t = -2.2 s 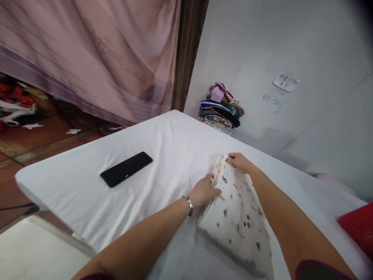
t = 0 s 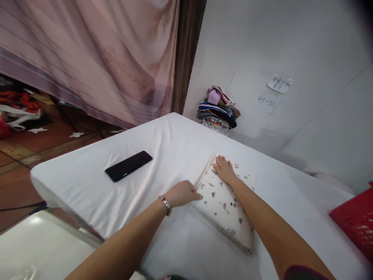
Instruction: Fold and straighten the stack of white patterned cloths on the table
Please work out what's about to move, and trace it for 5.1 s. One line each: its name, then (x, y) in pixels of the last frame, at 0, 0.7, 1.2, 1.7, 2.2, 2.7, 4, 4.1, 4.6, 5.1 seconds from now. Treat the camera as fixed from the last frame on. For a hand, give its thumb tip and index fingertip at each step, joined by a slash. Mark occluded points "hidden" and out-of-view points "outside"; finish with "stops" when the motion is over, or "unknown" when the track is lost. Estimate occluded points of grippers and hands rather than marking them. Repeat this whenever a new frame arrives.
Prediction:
left hand: (202, 197)/(190, 201) (202, 190)/(193, 201) (203, 187)/(200, 190) (203, 188)/(201, 191) (203, 188)/(201, 192) (202, 188)/(200, 192) (198, 189)/(196, 195) (198, 189)/(195, 196) (200, 189)/(193, 198) (204, 180)/(199, 180)
right hand: (215, 165)/(216, 158) (219, 161)/(214, 160) (220, 161)/(216, 161) (219, 161)/(215, 162) (219, 161)/(216, 162) (219, 160)/(217, 162) (215, 160)/(214, 154) (214, 161)/(215, 155) (210, 167)/(212, 161) (210, 173)/(210, 165)

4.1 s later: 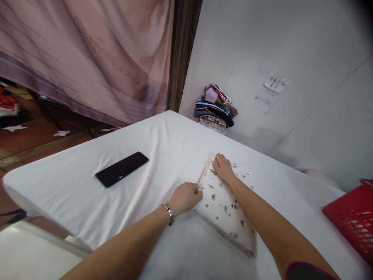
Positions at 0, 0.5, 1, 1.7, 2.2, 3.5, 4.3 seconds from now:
stack of white patterned cloths: (225, 201) (224, 198) (226, 196) (224, 194) (221, 195) (233, 198) (229, 195)
left hand: (199, 193)/(196, 200) (200, 193)/(193, 203) (204, 183)/(199, 183) (221, 178)/(214, 165) (229, 168)/(224, 159) (205, 206)/(208, 194) (188, 206)/(200, 198)
right hand: (213, 162)/(213, 156) (210, 169)/(212, 162) (210, 174)/(210, 166) (238, 180)/(242, 173) (233, 174)/(237, 167) (240, 247)/(234, 220) (242, 246)/(232, 225)

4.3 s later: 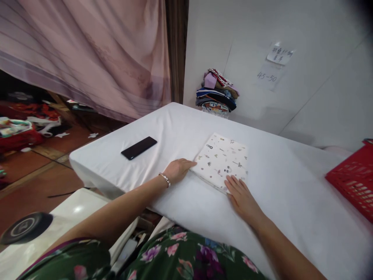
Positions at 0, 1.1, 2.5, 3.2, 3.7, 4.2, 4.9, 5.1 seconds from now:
stack of white patterned cloths: (220, 160) (224, 160) (220, 163) (221, 163) (243, 170) (250, 168) (246, 170) (247, 170)
left hand: (187, 169)/(197, 164) (214, 167)/(210, 155) (217, 152)/(213, 143) (213, 142)/(206, 145) (224, 152)/(221, 158) (217, 152)/(214, 153) (215, 150)/(216, 150) (215, 151)/(216, 150)
right hand: (230, 195)/(224, 182) (228, 196)/(223, 181) (239, 150)/(243, 146) (246, 166)/(244, 162) (264, 159)/(265, 154) (241, 155)/(238, 155) (222, 148)/(222, 151) (221, 148)/(221, 151)

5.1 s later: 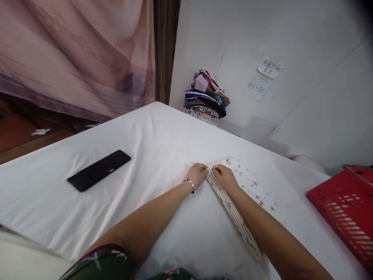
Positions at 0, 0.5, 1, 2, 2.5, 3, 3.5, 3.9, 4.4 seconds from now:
right hand: (214, 170)/(214, 173) (214, 170)/(214, 173) (210, 172)/(211, 174) (214, 171)/(216, 174) (213, 171)/(215, 174) (208, 178)/(214, 172) (216, 176)/(216, 172) stops

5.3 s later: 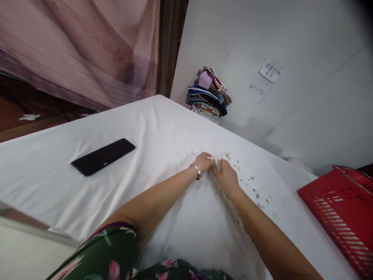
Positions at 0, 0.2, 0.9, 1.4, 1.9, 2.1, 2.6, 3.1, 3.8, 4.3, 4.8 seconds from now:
stack of white patterned cloths: (242, 194) (242, 194) (239, 192) (239, 190) (240, 191) (239, 191) (239, 191) (239, 191) (239, 190) (239, 187) (240, 187)
right hand: (215, 168)/(218, 166) (220, 165)/(220, 163) (217, 165)/(217, 164) (215, 165)/(216, 164) (216, 163)/(217, 160) (216, 163)/(217, 162) (216, 164)/(216, 163) (215, 164)/(216, 164) (214, 164)/(214, 163) (222, 197)/(227, 176) (258, 232)/(256, 212)

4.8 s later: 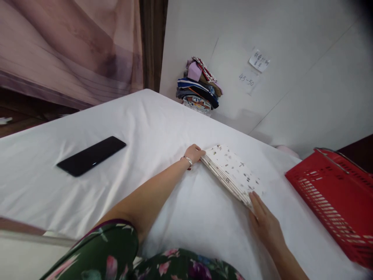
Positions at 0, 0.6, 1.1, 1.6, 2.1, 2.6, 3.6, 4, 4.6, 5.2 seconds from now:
left hand: (205, 154)/(201, 152) (206, 156)/(200, 155) (205, 156)/(199, 153) (214, 170)/(215, 168) (217, 169)/(217, 167) (216, 176)/(213, 176) (217, 177)/(215, 177) (218, 182)/(216, 183) (223, 190)/(221, 191) (218, 188)/(219, 190)
right hand: (249, 213)/(247, 195) (229, 185)/(225, 185) (226, 176)/(224, 179) (226, 179)/(223, 180) (225, 179)/(223, 179) (223, 179)/(222, 179) (229, 176)/(226, 177) (229, 176)/(225, 177) (227, 176)/(225, 178) (222, 182)/(221, 179)

